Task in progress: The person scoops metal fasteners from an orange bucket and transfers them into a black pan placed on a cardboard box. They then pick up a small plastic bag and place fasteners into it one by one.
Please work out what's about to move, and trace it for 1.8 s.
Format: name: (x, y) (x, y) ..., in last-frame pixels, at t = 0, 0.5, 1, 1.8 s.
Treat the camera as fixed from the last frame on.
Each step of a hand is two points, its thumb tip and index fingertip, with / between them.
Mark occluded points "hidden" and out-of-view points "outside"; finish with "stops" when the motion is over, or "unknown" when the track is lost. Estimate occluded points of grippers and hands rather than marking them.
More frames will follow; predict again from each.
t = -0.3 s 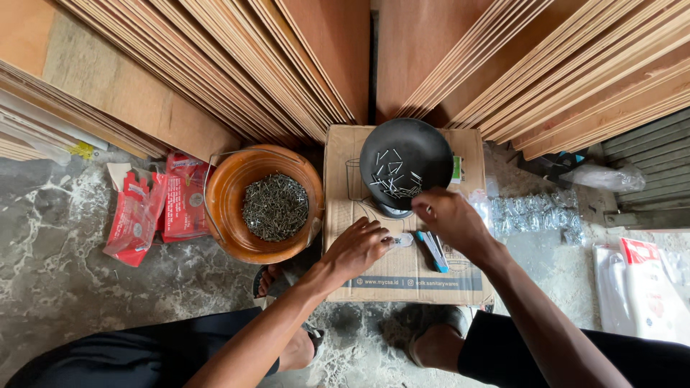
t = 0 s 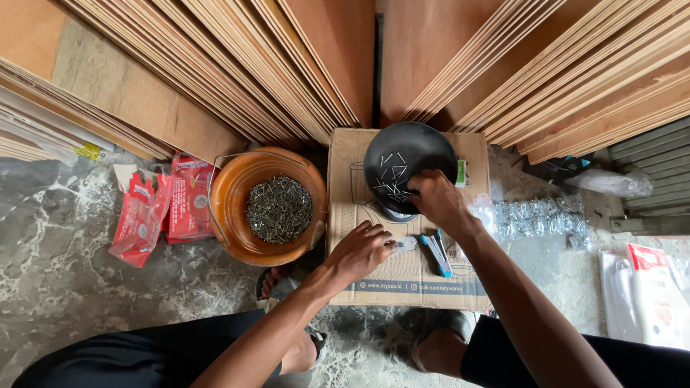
right hand: (407, 198)/(409, 192) (403, 200)/(407, 197) (414, 196)/(418, 191) (406, 245)/(404, 242)

